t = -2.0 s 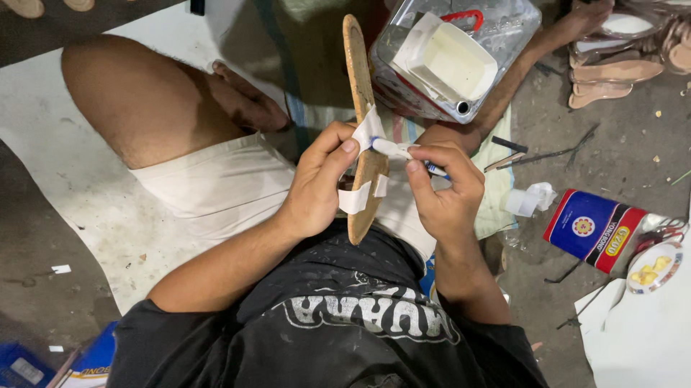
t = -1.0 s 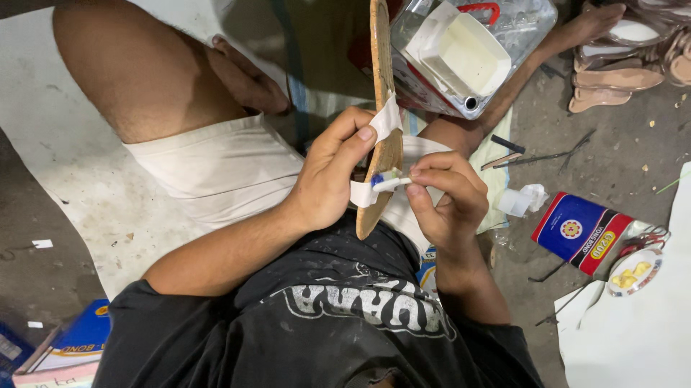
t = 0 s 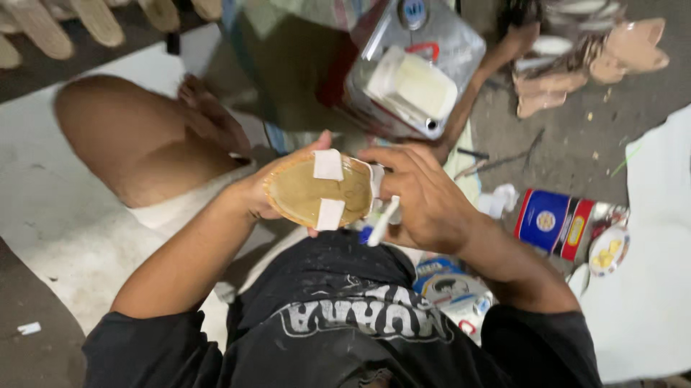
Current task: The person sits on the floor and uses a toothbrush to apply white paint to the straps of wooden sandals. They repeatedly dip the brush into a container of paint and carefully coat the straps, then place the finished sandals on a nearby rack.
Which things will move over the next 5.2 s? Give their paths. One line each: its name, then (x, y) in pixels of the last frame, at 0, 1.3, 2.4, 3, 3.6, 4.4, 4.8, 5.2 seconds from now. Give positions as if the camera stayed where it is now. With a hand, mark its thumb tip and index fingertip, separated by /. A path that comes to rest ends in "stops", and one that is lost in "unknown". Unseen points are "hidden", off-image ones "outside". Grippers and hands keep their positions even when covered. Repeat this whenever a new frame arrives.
blue and white toothbrush: (389, 212) hidden (438, 160) (445, 136) (404, 175) (412, 178) (406, 180) (405, 173)
tan sandal with white straps: hidden hidden (386, 120) (376, 134) (376, 136) (376, 129) (379, 143) (382, 165)
left hand: (320, 133)/(363, 179) (312, 82)/(294, 61) (381, 143)/(377, 62) (378, 162)/(373, 97) (376, 181)/(376, 157) (381, 178)/(378, 152) (377, 191)/(377, 156) (377, 205)/(378, 150)
right hand: (364, 226)/(379, 184) outside (432, 169)/(439, 164) (453, 140)/(451, 133) (410, 186)/(410, 174) (414, 180)/(416, 172) (407, 182)/(409, 174) (409, 176)/(411, 170)

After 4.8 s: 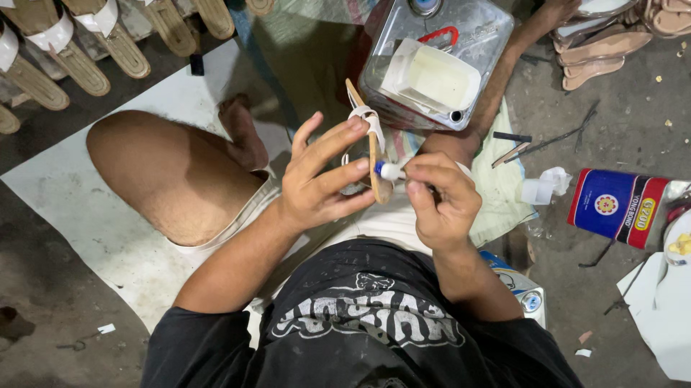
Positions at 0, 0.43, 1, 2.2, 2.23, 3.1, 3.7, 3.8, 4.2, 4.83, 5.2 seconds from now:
blue and white toothbrush: (410, 177) (407, 170) (410, 165) (414, 189) (415, 188) (394, 161) (430, 169) (432, 173) (449, 149) (418, 142) (413, 165)
tan sandal with white straps: (370, 142) (375, 167) (382, 176) (374, 187) (374, 185) (350, 165) (360, 109) (368, 109) (367, 138) (374, 155) (371, 147)
left hand: (379, 192)/(365, 161) (379, 209)/(364, 154) (375, 220)/(369, 141) (349, 182)/(349, 110) (349, 182)/(347, 109) (313, 154)/(335, 98) (324, 147)/(343, 118) (334, 153)/(352, 121) (343, 165)/(358, 146) (349, 171)/(365, 163) (349, 169)/(362, 164)
right hand: (411, 179)/(412, 170) (412, 173)/(413, 166) (417, 166)/(416, 157) (425, 184)/(421, 178) (426, 186)/(421, 178) (411, 162)/(410, 151) (395, 191)/(394, 174) (396, 194)/(395, 177) (436, 165)/(445, 145) (424, 148)/(428, 139) (422, 164)/(422, 155)

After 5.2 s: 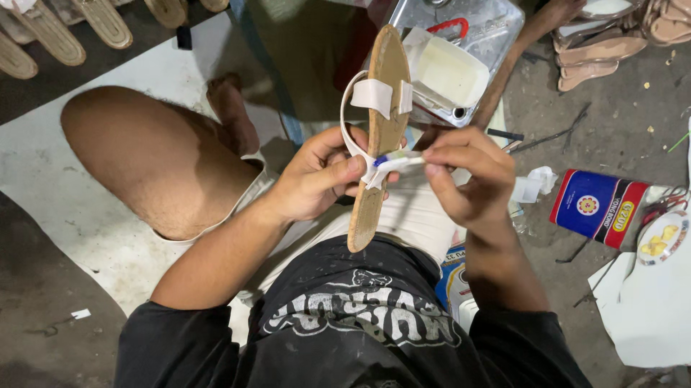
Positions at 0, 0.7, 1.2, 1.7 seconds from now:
blue and white toothbrush: (421, 160) (468, 87) (433, 149) (407, 167)
tan sandal with white straps: (379, 138) (352, 113) (363, 126) (363, 128)
left hand: (355, 160)/(368, 155) (340, 118)/(359, 103) (344, 132)/(372, 116) (348, 137)/(372, 121)
right hand: (430, 159)/(432, 149) (466, 89)/(467, 81) (439, 153)/(440, 142) (411, 168)/(416, 158)

